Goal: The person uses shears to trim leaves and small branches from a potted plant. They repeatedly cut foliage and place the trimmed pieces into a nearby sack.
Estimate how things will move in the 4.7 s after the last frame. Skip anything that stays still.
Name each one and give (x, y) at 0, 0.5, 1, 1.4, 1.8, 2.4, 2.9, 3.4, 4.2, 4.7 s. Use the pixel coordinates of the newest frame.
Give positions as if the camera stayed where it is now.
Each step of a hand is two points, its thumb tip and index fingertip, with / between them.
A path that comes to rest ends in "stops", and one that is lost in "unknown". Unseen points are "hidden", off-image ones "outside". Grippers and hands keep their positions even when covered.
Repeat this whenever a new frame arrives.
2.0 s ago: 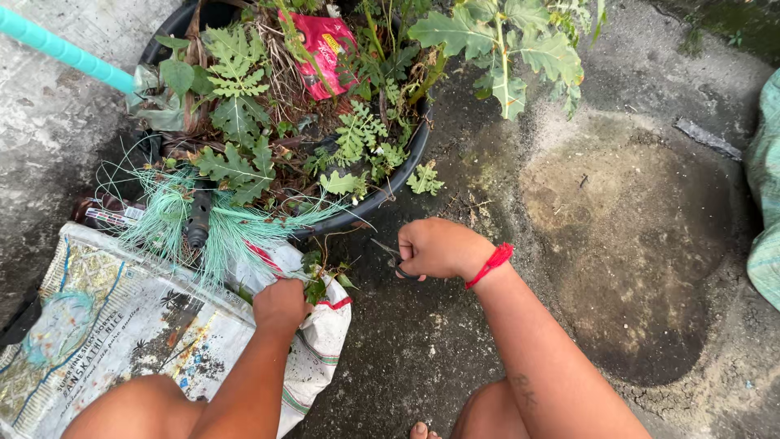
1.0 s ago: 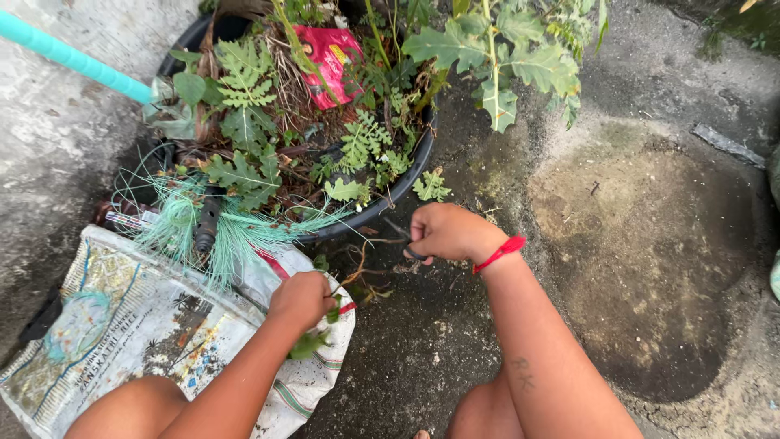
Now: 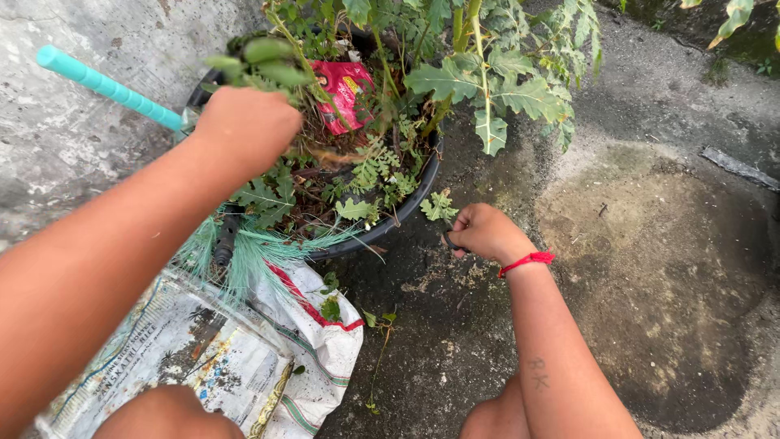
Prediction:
small black-handled scissors: (450, 235) (445, 241) (442, 246) (441, 250) (451, 239) (462, 239) (462, 254) (440, 231) (436, 229) (434, 228)
bunch of leafy vine cuttings: (266, 67) (264, 101) stops
thin stem with small leaves: (384, 329) (384, 329) (385, 320) (387, 319) (433, 297) (289, 152) stops
left hand: (274, 137)/(271, 131) (364, 309)/(360, 306) (391, 350)/(386, 347) (393, 335)/(390, 343) (379, 313)/(383, 310) (252, 166)/(236, 160) (353, 340)/(356, 312) (301, 381)/(323, 357) (299, 395)/(315, 375) (302, 390)/(317, 372)
right hand: (450, 239)/(458, 242) (446, 241)/(454, 243) (445, 254)/(454, 256) (447, 257)/(456, 256) (453, 244)/(462, 246) (470, 233)/(473, 239) (458, 247)/(464, 255) (436, 225)/(444, 238) (431, 222)/(436, 231) (435, 222)/(432, 225)

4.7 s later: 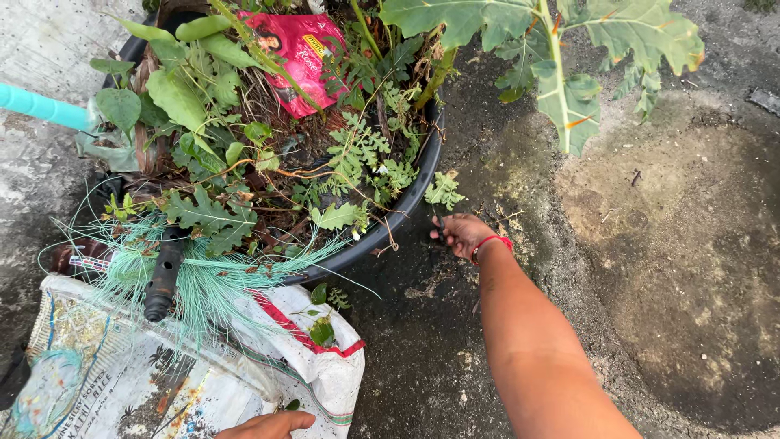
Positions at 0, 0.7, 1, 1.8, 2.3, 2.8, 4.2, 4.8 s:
small black-handled scissors: (439, 227) (469, 225) (507, 240) (326, 225) (298, 187) (448, 228) (349, 334) (345, 334)
pale green lobed leaf: (444, 190) (454, 185) (470, 195) (272, 155) (262, 141) stops
left hand: outside/(309, 416) outside/(341, 402) (363, 431)/(365, 391) outside/(374, 415) outside/(377, 426) outside/(374, 425) outside outside
right hand: (439, 219)/(436, 223) (463, 224)/(473, 227) (504, 244)/(510, 244) (326, 223)/(338, 228) (281, 184)/(318, 197) (438, 236)/(458, 246) (351, 346)/(364, 339) (347, 347)/(359, 342)

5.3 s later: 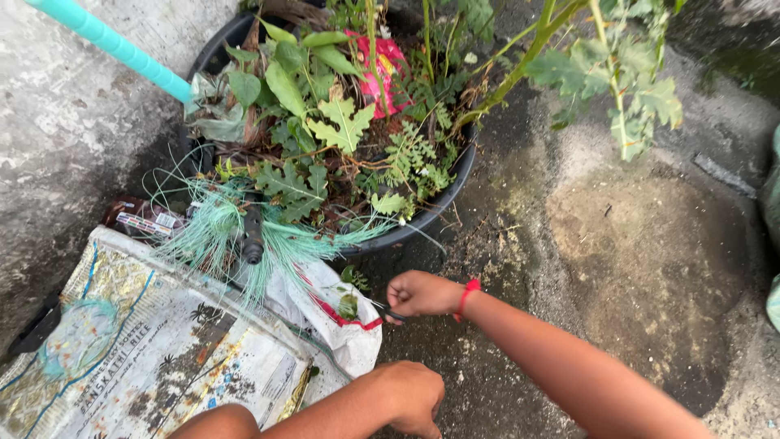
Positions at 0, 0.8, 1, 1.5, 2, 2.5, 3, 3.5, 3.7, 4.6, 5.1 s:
small black-handled scissors: (385, 310) (414, 176) (416, 173) (520, 227) (451, 295) (444, 296) (441, 286) (442, 288) (444, 286) (444, 280) (437, 267)
sprig with dark green oval leaves: (349, 302) (349, 302) (349, 302) (349, 302) (349, 302) (352, 302) (366, 269) (405, 181) hidden hidden hidden
left hand: outside/(422, 419) (421, 425)/(415, 417) (422, 431)/(408, 422) (423, 435)/(398, 422) (332, 297)/(333, 294) (331, 289)/(332, 287) (361, 313)/(362, 305) (352, 198)/(341, 200) (314, 112)/(300, 110) (445, 251)/(431, 254) (418, 254)/(412, 252)
right hand: (391, 314)/(398, 312) (417, 178)/(431, 175) (412, 176)/(428, 179) (507, 235)/(516, 219) (460, 318)/(470, 299) (451, 314)/(460, 290) (452, 306)/(461, 285) (451, 302)/(460, 286) (450, 305)/(461, 286) (448, 294)/(459, 283) (455, 285)/(460, 281)

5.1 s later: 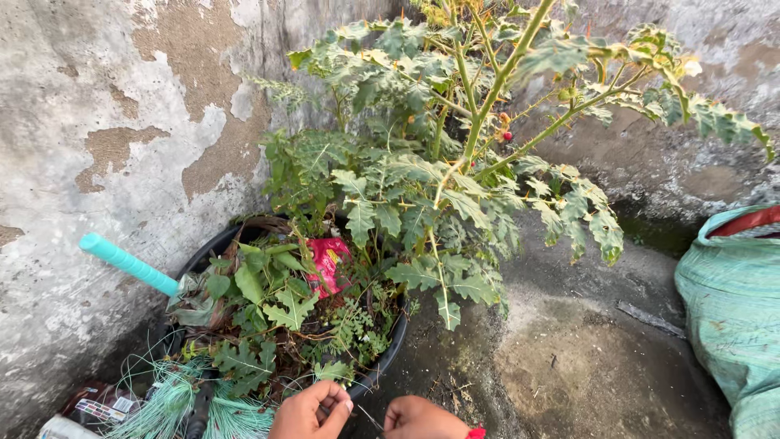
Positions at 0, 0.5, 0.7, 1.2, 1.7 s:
small black-handled scissors: (372, 421) (380, 436) (383, 438) (386, 285) (342, 226)
left hand: (345, 406)/(342, 405) (343, 391)/(343, 395) (341, 390)/(342, 391) (337, 373)/(340, 375) (341, 389)/(344, 387)
right hand: (387, 438)/(393, 434) outside outside (386, 274)/(392, 297) (329, 204)/(344, 222)

